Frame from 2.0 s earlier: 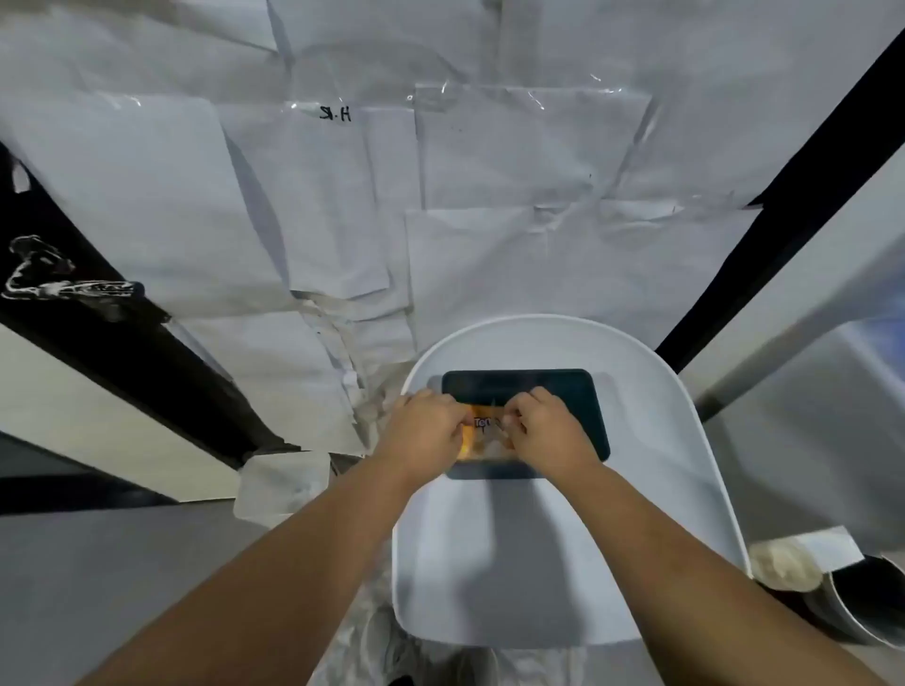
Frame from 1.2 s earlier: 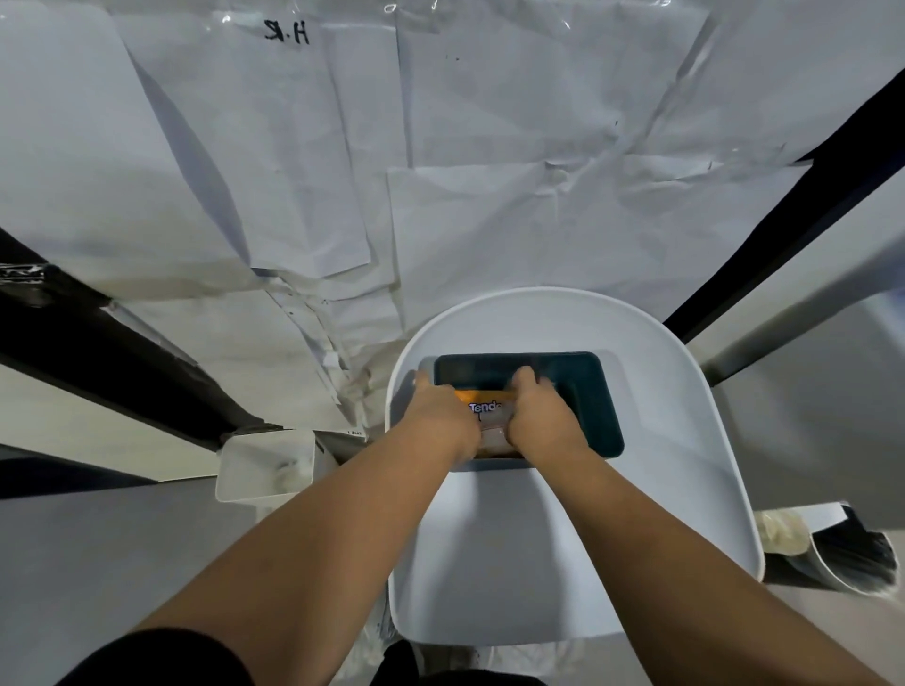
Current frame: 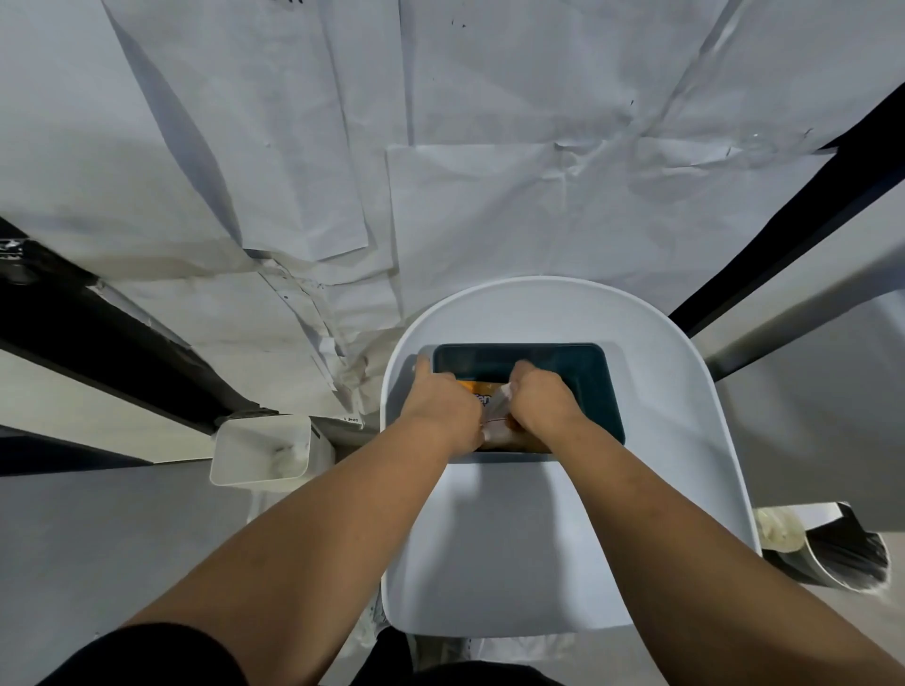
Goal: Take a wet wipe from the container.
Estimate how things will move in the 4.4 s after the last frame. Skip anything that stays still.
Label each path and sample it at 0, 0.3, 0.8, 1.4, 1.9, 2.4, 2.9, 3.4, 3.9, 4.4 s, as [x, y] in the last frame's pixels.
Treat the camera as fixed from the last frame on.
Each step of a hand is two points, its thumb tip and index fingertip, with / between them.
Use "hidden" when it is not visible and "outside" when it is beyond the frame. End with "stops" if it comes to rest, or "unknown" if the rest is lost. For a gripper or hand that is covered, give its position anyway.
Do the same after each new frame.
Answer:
white wet wipe: [498, 409] [497, 398] [506, 372] [522, 365] [476, 360] [479, 377] [472, 403] [463, 400] [458, 366] [455, 394]
left hand: [483, 421]/[460, 430] [477, 426]/[462, 435] [472, 428]/[461, 429] [475, 370]/[482, 375] [455, 343]/[451, 366] [445, 348]/[447, 353] [458, 360]/[451, 362] [450, 355]/[451, 354] [418, 375]/[439, 346] [407, 352]/[418, 359]
right hand: [524, 394]/[520, 382] [525, 381]/[520, 371] [540, 355]/[536, 361] [562, 328]/[554, 334] [514, 332]/[502, 336] [523, 342]/[511, 346] [474, 373]/[470, 375] [466, 384]/[469, 374] [506, 371]/[498, 369] [497, 359]/[481, 360]

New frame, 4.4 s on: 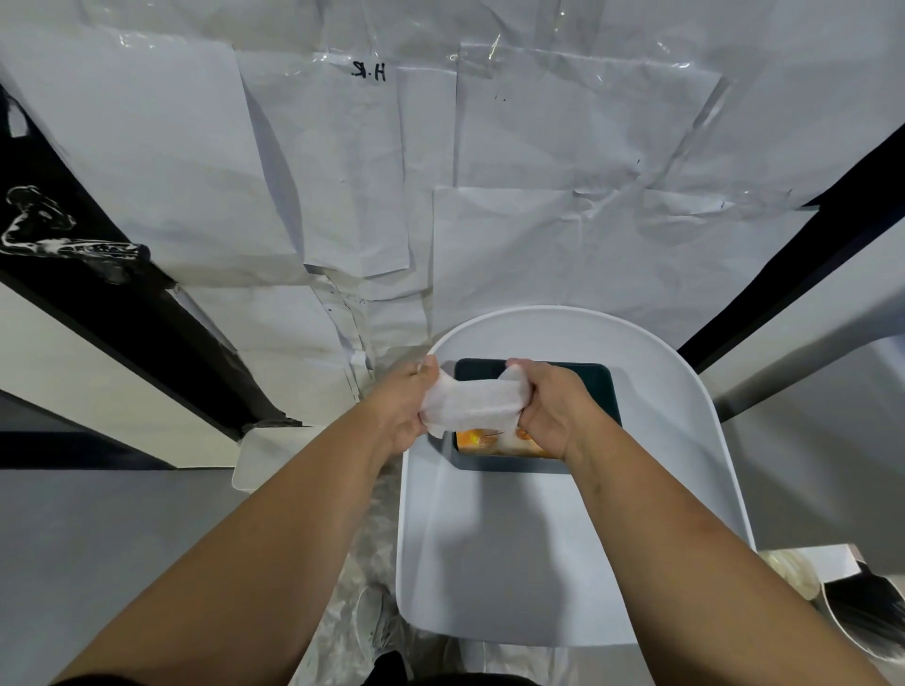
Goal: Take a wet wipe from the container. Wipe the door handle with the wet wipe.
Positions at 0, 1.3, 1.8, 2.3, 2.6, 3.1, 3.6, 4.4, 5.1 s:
white wet wipe: [475, 402] [330, 408] [136, 405] [129, 364] [161, 306] [122, 253] [127, 259] [118, 252] [102, 256]
left hand: [435, 362]/[444, 370] [254, 378]/[269, 383] [95, 388]/[87, 386] [59, 349]/[94, 370] [63, 321]/[85, 329] outside outside outside outside
right hand: [515, 372]/[500, 373] [364, 371]/[355, 378] [170, 362]/[142, 386] [180, 306]/[152, 317] [186, 271]/[165, 279] [130, 231]/[107, 231] [162, 272]/[134, 268] [158, 268]/[122, 265] [154, 257]/[114, 264]

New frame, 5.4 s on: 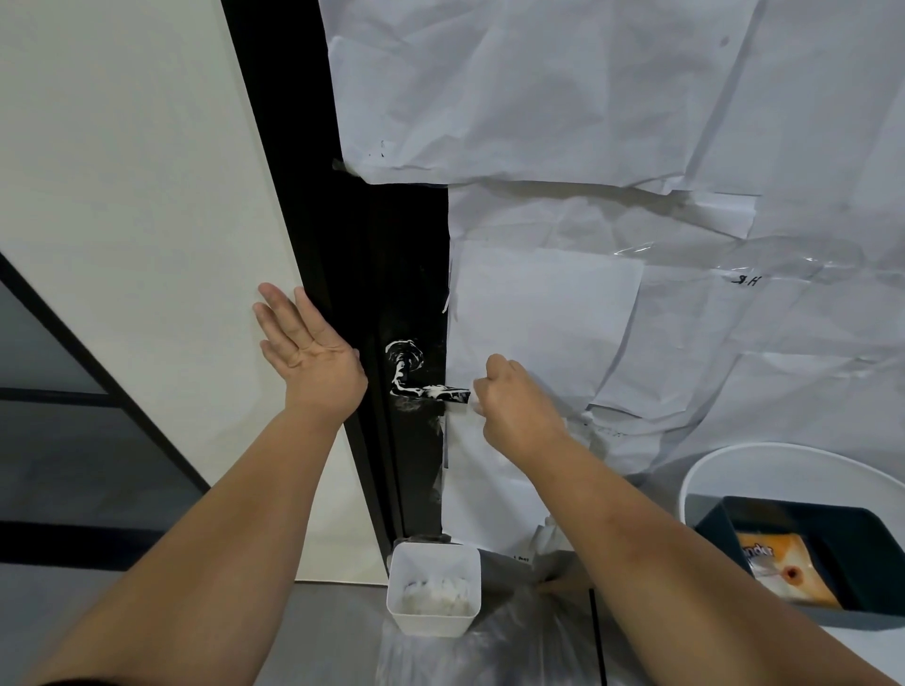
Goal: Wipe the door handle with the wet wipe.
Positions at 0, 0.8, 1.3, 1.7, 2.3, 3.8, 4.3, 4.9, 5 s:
white wet wipe: [477, 402] [474, 398] [467, 399] [466, 397] [450, 392] [434, 395] [440, 452] [448, 450] [461, 441]
right hand: [497, 402]/[494, 409] [517, 417]/[492, 412] [507, 408]/[484, 409] [502, 412]/[484, 411] [489, 414]/[469, 410] [461, 407]/[437, 396] [463, 451]/[451, 440] [472, 452]/[462, 434] [486, 452]/[478, 426]

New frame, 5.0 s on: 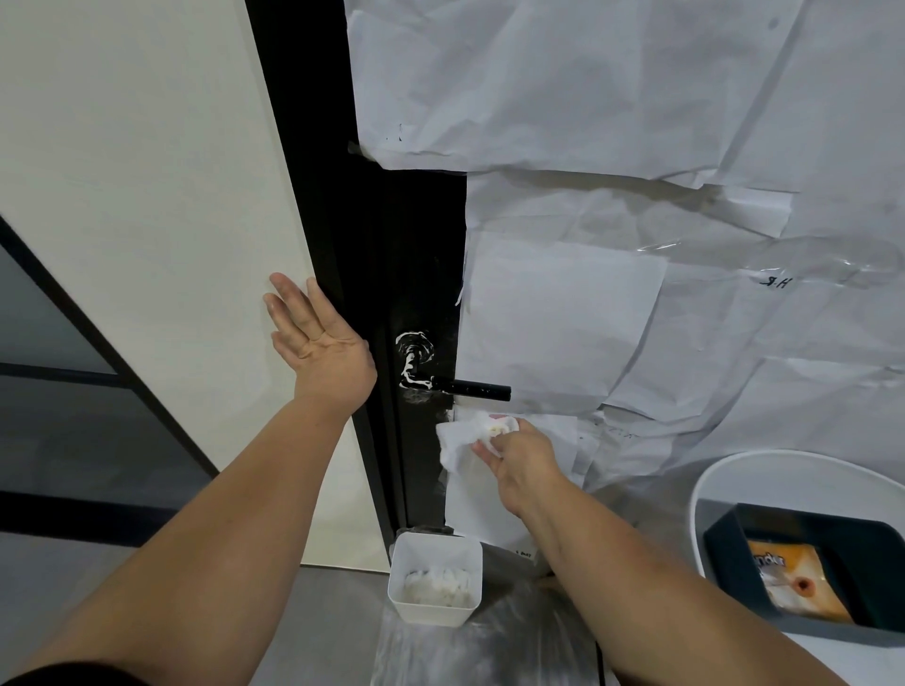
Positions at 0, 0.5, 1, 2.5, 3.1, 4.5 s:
white wet wipe: [470, 436] [461, 407] [459, 384] [416, 393] [421, 376] [411, 362]
left hand: [359, 341]/[301, 284] [355, 344]/[300, 284] [355, 342]/[300, 284] [363, 345]/[310, 281] [384, 334]/[401, 314] [391, 333]/[397, 330]
right hand: [494, 448]/[487, 421] [462, 421]/[471, 400] [472, 379]/[452, 370] [435, 387]/[425, 390] [431, 363]/[424, 344] [431, 359]/[429, 350]

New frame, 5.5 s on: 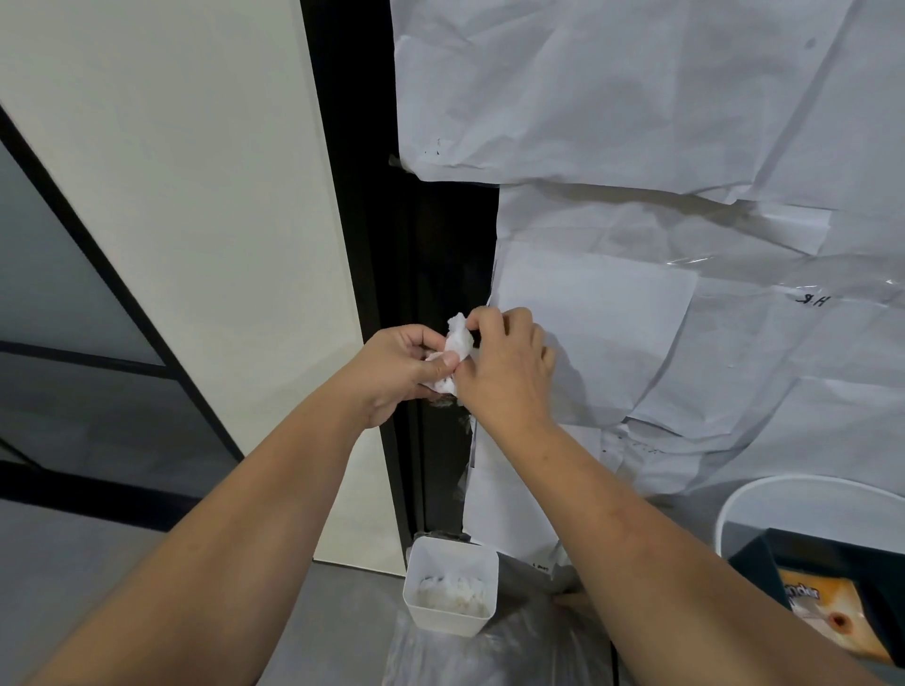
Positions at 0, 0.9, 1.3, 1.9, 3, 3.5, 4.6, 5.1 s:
white wet wipe: [454, 351] [447, 359] [426, 373] [433, 389] [434, 364] [434, 357] [442, 347] [433, 352]
left hand: [459, 362]/[457, 358] [422, 373]/[434, 357] [437, 391]/[426, 393] [436, 388]/[427, 390] [434, 365]/[435, 373] [441, 365]/[434, 370] [441, 349]/[428, 347] [445, 356]/[434, 358]
right hand: [461, 354]/[473, 326] [502, 391]/[492, 388] [505, 394]/[496, 389] [503, 403]/[499, 404] [499, 401]/[490, 388] [505, 404]/[492, 389] [509, 406]/[493, 390] [511, 408]/[498, 396]

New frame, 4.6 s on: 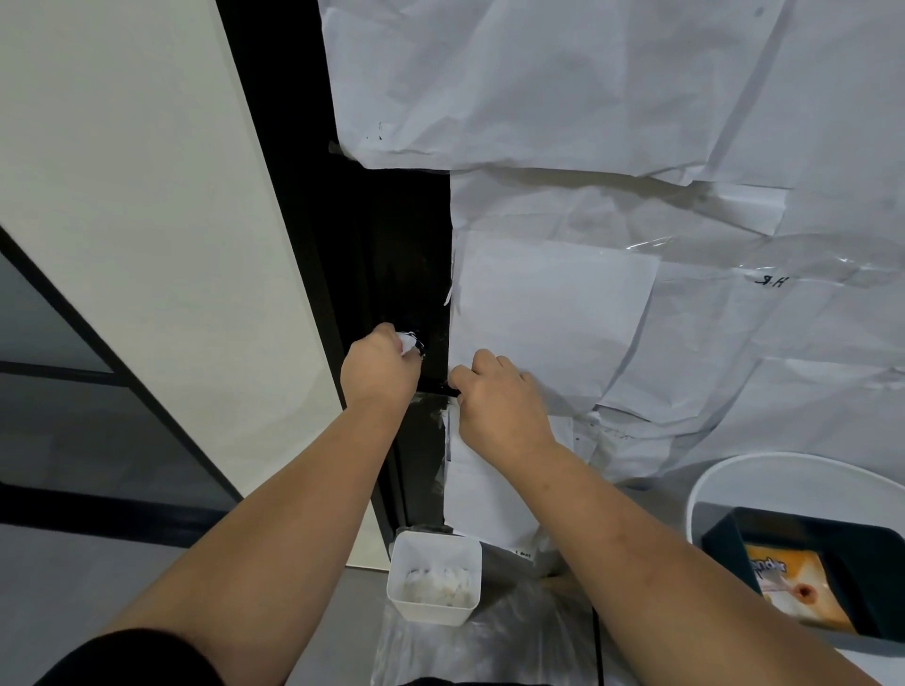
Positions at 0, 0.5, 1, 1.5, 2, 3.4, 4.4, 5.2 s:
white wet wipe: [406, 342] [396, 348] [398, 354] [402, 343] [399, 351] [400, 352] [389, 362] [397, 334]
left hand: [405, 345]/[392, 343] [409, 352]/[397, 354] [399, 362]/[387, 353] [409, 359]/[389, 342] [416, 350]/[402, 352] [400, 350]/[395, 356] [378, 365]/[388, 368] [380, 344]/[388, 345]

